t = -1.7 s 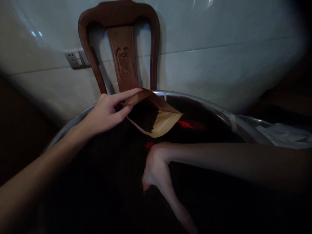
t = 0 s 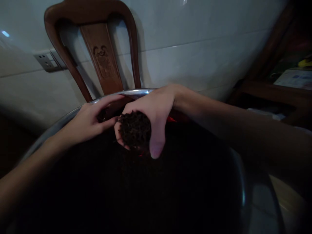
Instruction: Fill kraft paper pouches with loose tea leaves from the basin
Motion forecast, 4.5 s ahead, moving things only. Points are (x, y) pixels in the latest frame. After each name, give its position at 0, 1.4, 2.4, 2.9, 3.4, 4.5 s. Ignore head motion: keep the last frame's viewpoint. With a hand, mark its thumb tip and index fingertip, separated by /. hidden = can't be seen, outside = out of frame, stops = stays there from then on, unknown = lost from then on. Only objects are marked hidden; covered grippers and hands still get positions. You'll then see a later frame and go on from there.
kraft paper pouch: (111, 110) (134, 120) (129, 119) stops
left hand: (120, 121)/(124, 97) (115, 115)/(118, 93) (111, 117)/(120, 95) (112, 117)/(121, 95) (110, 117)/(120, 95) (107, 118)/(119, 96)
right hand: (155, 160)/(126, 150) (116, 110)/(119, 112) (163, 138)/(168, 139) (163, 138)/(165, 148) (153, 151)/(156, 160) (155, 219)/(121, 187)

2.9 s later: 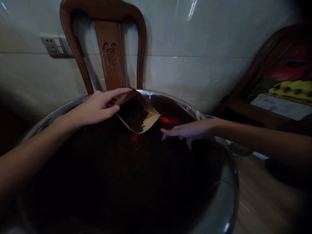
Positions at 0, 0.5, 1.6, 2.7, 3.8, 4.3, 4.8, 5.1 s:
left hand: (122, 108)/(132, 90) (120, 108)/(130, 90) (117, 109)/(130, 91) (119, 105)/(128, 88) stops
right hand: (163, 132)/(161, 142) (154, 140)/(153, 151) (154, 190)/(124, 168) (151, 144)/(137, 138) (168, 197)/(118, 185) (171, 202)/(119, 191) (165, 202)/(128, 191) (166, 195)/(131, 191)

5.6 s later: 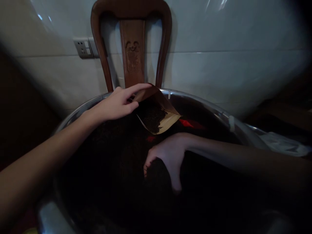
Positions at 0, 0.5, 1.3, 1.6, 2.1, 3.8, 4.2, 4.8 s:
kraft paper pouch: (156, 111) (154, 109) (159, 106) (157, 110) (156, 110) (158, 118) (151, 110) (157, 111)
handful of dark tea leaves: (159, 177) (170, 151) hidden hidden hidden hidden hidden hidden
left hand: (138, 105)/(151, 87) (138, 107)/(154, 89) (133, 97)/(151, 86) (136, 98)/(154, 85) (138, 104)/(156, 90) (142, 107)/(162, 94) (138, 103)/(155, 87) (139, 104)/(154, 88)
right hand: (182, 194)/(148, 183) (192, 175)/(151, 155) (147, 108)/(140, 96) (146, 102)/(147, 99) (150, 126)/(150, 125) (148, 116)/(139, 110) unknown

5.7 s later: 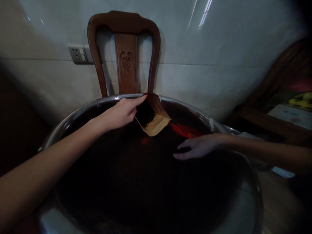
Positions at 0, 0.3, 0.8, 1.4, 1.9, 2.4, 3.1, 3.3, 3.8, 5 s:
right hand: (177, 159)/(178, 149) (203, 185)/(176, 160) unknown

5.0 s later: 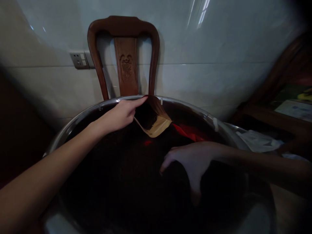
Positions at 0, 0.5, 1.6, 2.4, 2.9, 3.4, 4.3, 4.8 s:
handful of dark tea leaves: (176, 180) (172, 165) hidden hidden hidden hidden hidden hidden
right hand: (202, 206)/(165, 180) (188, 188)/(157, 164) (140, 123)/(141, 131) (142, 129)/(134, 116) unknown

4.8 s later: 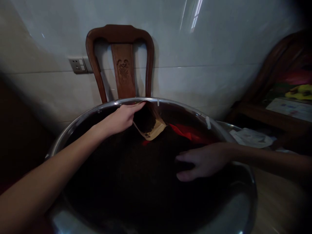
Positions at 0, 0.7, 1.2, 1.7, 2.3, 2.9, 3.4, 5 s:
kraft paper pouch: (149, 122) (149, 122) (149, 122) (149, 122) (147, 121) (144, 106) (139, 107) (141, 110)
left hand: (132, 115)/(148, 103) (132, 116)/(148, 103) (132, 115)/(148, 103) (131, 116)/(149, 103) (129, 113)/(146, 101) (123, 101)/(136, 93) (119, 99)/(129, 90) (122, 102)/(135, 93)
right hand: (181, 180)/(175, 160) (197, 204)/(170, 166) (198, 206)/(167, 166) (194, 189)/(166, 160) (140, 122)/(132, 111) (141, 98)/(138, 99) (136, 121)/(142, 122) unknown

